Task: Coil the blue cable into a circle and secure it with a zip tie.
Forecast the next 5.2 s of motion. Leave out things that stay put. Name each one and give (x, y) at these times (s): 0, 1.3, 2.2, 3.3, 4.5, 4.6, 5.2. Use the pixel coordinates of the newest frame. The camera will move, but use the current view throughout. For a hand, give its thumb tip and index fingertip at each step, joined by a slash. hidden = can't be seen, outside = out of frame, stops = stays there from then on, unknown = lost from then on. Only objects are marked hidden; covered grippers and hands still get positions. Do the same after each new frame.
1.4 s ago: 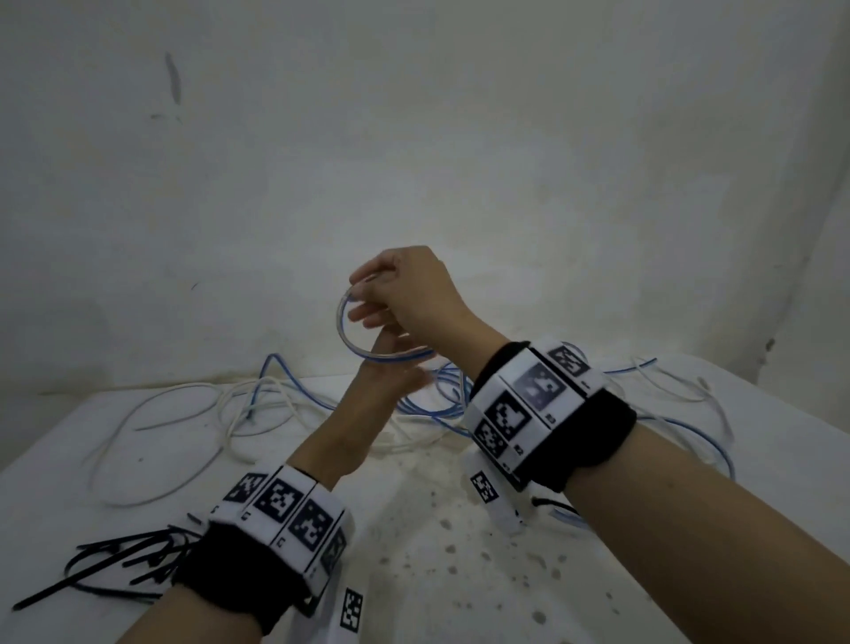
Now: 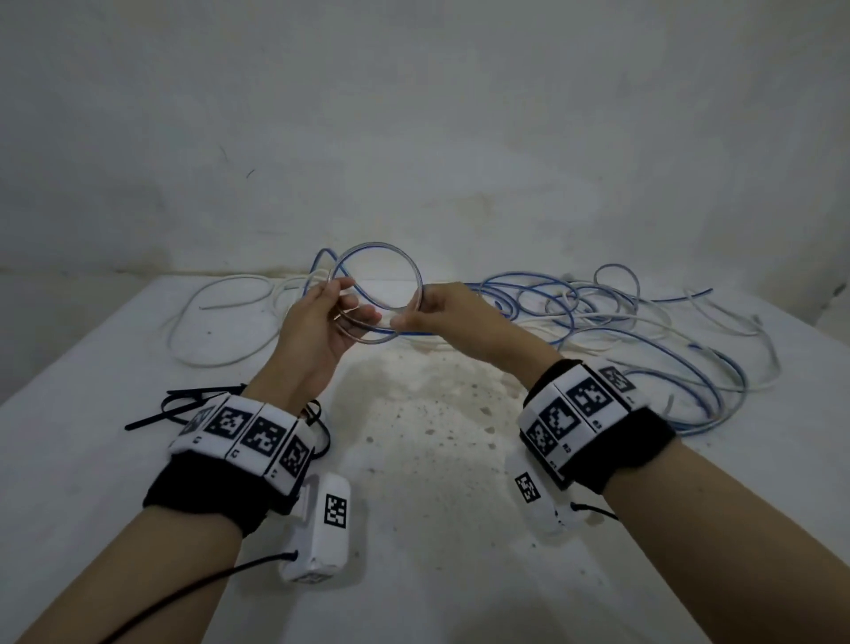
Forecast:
blue cable: (380, 295) (390, 271) (345, 336) (477, 361) (471, 375) (471, 374) (457, 326)
left hand: (337, 277)/(355, 280) (364, 262)/(378, 259) (301, 261)/(269, 288) (505, 303)/(478, 286) (442, 257)/(479, 286) (436, 263)/(474, 288) (394, 262)/(429, 284)
right hand: (391, 317)/(402, 327) (403, 303)/(404, 306) (526, 322)/(554, 359) (479, 252)/(463, 264) (500, 278)/(477, 270) (495, 283)/(473, 286) (498, 252)/(496, 256)

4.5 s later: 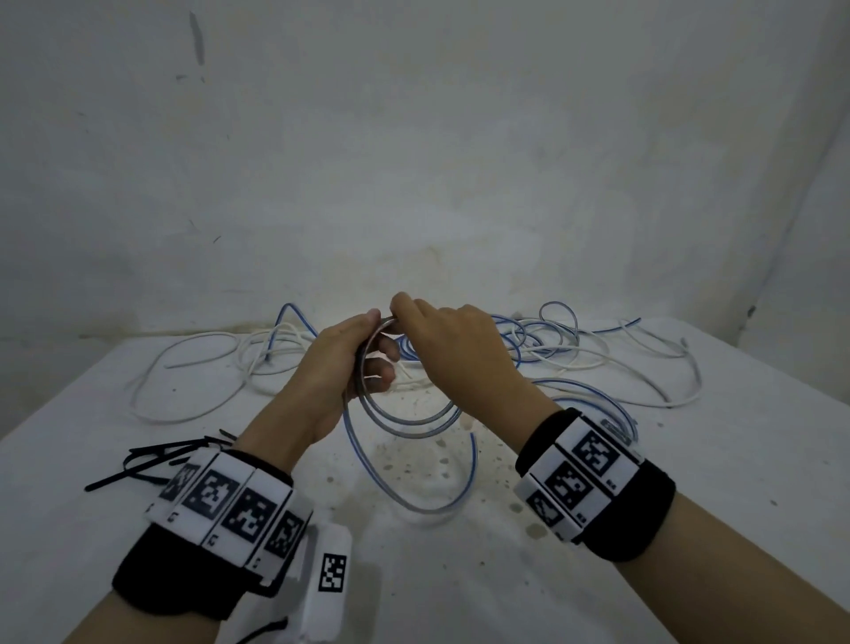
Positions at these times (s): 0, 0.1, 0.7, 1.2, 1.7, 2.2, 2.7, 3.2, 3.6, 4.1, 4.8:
blue cable: (409, 405) (409, 404) (396, 364) (392, 377) (307, 302) (361, 376) (431, 418) (346, 380) (366, 393) (366, 376) (319, 384)
left hand: (378, 306)/(409, 328) (373, 311)/(406, 330) (336, 312)/(367, 329) (353, 328)/(404, 356) (261, 262)/(271, 278) (317, 340)/(354, 350) (403, 357)/(422, 390) (332, 331)/(352, 361) (359, 335)/(367, 362) (326, 313)/(346, 357) (266, 318)/(296, 357)
right hand: (428, 320)/(409, 315) (423, 324)/(408, 328) (427, 298)/(428, 301) (400, 310)/(404, 334) (387, 430)/(399, 453) (485, 333)/(502, 347) (424, 287)/(412, 273) (347, 416)/(328, 402) (392, 368)/(378, 334) (386, 338)/(385, 342) (305, 344)/(315, 354)

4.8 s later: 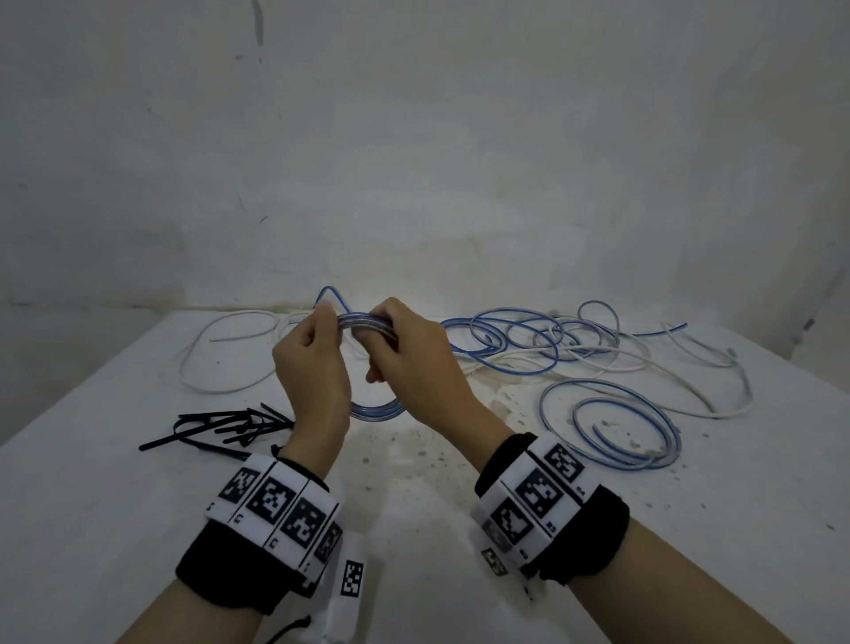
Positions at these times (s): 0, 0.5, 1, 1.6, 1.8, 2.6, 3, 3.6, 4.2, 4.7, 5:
blue cable: (368, 365) (275, 373) (189, 359) (358, 355) (394, 357) (403, 378) (395, 377) (397, 385) (388, 380) (432, 384) (459, 366)
black zip tie: hidden (306, 465) (299, 459) (430, 303) (391, 308) (407, 332) (401, 334) (410, 342) (404, 332) (442, 310) (458, 299)
left hand: (321, 296)/(347, 337) (256, 299)/(264, 347) (180, 302)/(208, 333) (335, 302)/(349, 318) (372, 304)/(385, 337) (397, 318)/(412, 317) (393, 311)/(404, 308) (401, 318)/(416, 310) (401, 322)/(409, 302) (459, 341)/(452, 326) (477, 337)/(461, 300)
right hand: (357, 324)/(365, 335) (314, 318)/(313, 365) (325, 461)/(325, 454) (392, 336)/(384, 356) (413, 322)/(400, 340) (399, 311)/(409, 320) (398, 313)/(396, 336) (405, 315)/(403, 337) (409, 298)/(409, 323) (440, 244)/(437, 263) (454, 240)/(445, 258)

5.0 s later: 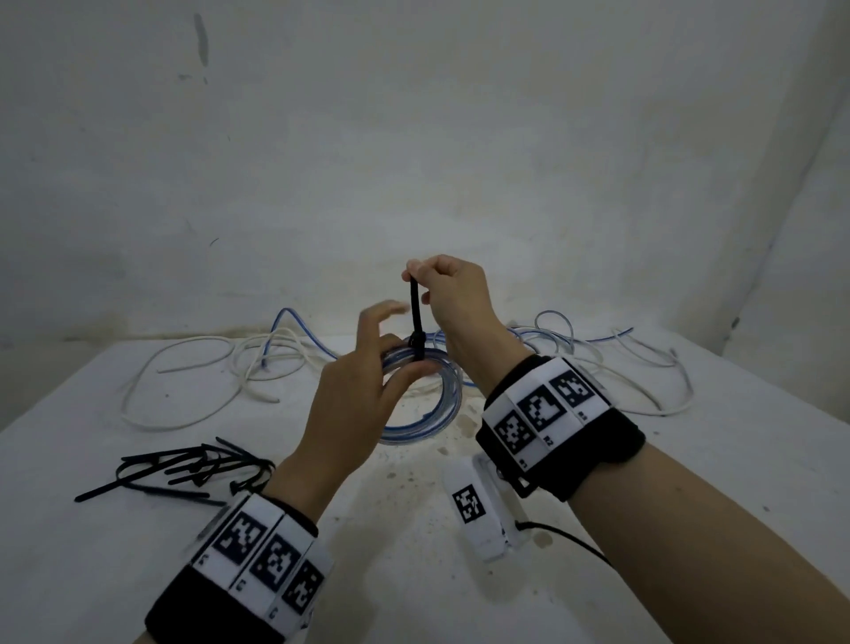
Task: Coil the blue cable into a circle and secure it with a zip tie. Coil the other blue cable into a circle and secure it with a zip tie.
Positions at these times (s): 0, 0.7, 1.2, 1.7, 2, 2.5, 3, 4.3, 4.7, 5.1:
blue cable: (420, 396) (532, 350) (721, 441) (728, 451) (760, 430) (777, 413) stops
blue cable: (577, 419) (577, 419) (577, 419) (581, 421) (590, 415) (592, 417) (549, 386) (442, 416) (446, 416) (445, 397)
black zip tie: (417, 323) (505, 299) (688, 408) (684, 407) (736, 392) (738, 389) stops
left hand: (438, 357)/(420, 320) (509, 306)/(510, 295) (591, 473)/(588, 450) (596, 452)/(602, 457) (609, 451)/(620, 452) (607, 431)/(610, 433) (494, 341)/(511, 338) (396, 333)/(417, 351) (402, 337)/(415, 352) (400, 291)/(392, 302)
right hand: (411, 261)/(403, 279) (515, 319)/(511, 317) (729, 412)/(729, 417) (703, 453)/(698, 409) (751, 428)/(743, 401) (667, 382)/(653, 356) (501, 315)/(511, 351) (422, 328)/(400, 318) (423, 326)/(401, 311) (435, 328)/(423, 292)

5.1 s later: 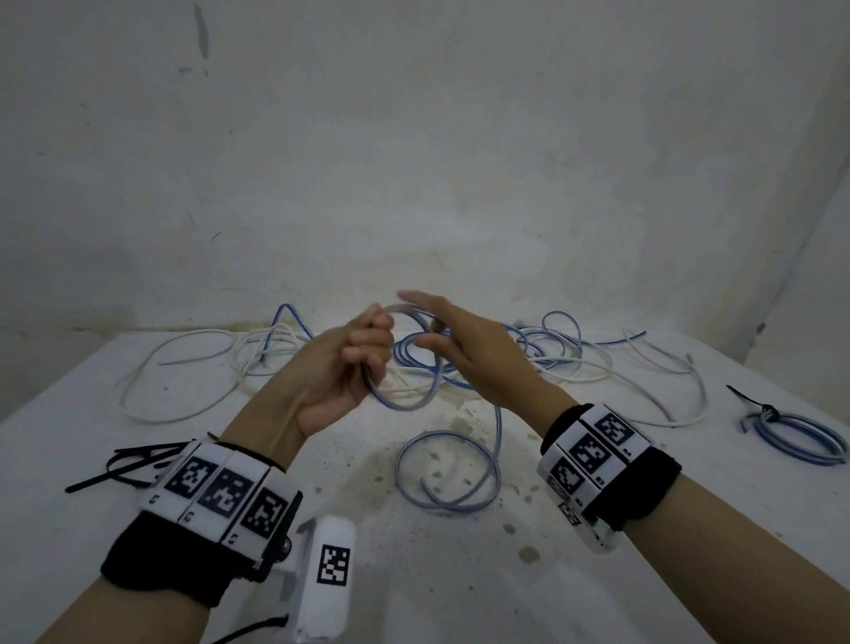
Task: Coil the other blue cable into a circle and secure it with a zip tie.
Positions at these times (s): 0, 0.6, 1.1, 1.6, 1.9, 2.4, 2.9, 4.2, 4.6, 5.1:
blue cable: (428, 405) (393, 346) (409, 327) (422, 389) (416, 380) (359, 349) (366, 367) (310, 344) (413, 359) (407, 367)
left hand: (375, 296)/(370, 307) (276, 262)/(287, 253) (447, 359)/(468, 366) (386, 344)/(400, 372) (377, 324)/(385, 349) (322, 301)/(327, 307) (341, 309)/(343, 320) (266, 267)/(294, 285) (405, 325)/(441, 387) (390, 334)/(388, 377)
right hand: (423, 332)/(412, 294) (515, 411)/(513, 409) (394, 283)/(386, 237) (468, 314)/(470, 324) (441, 352)/(438, 345) (383, 370)/(390, 359) (389, 383)/(394, 382) (409, 469)/(398, 488) (383, 272)/(386, 244) (441, 342)/(441, 359)

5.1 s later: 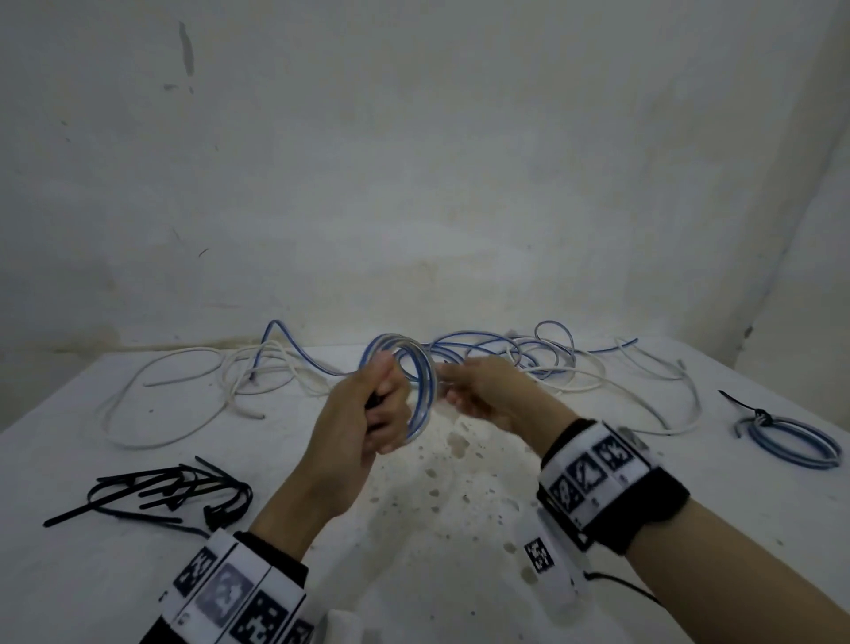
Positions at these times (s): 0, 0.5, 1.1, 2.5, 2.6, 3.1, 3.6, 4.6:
blue cable: (402, 385) (345, 345) (375, 380) (254, 437) (220, 436) (103, 420) (161, 409) (340, 418)
black zip tie: (179, 528) (179, 528) (179, 528) (179, 528) (179, 528) (189, 538) (161, 426) (332, 348)
left hand: (384, 353)/(384, 398) (323, 313)/(322, 364) (365, 356)/(360, 390) (262, 376)/(248, 396) (232, 366)/(220, 397) (73, 351)/(94, 382) (135, 338)/(137, 380) (334, 346)/(348, 361)
right hand: (436, 358)/(436, 374) (376, 367)/(367, 396) (377, 343)/(386, 348) (242, 402)/(257, 386) (207, 410)/(212, 386) (235, 522)/(220, 534) (189, 441)/(197, 438) (373, 388)/(354, 378)

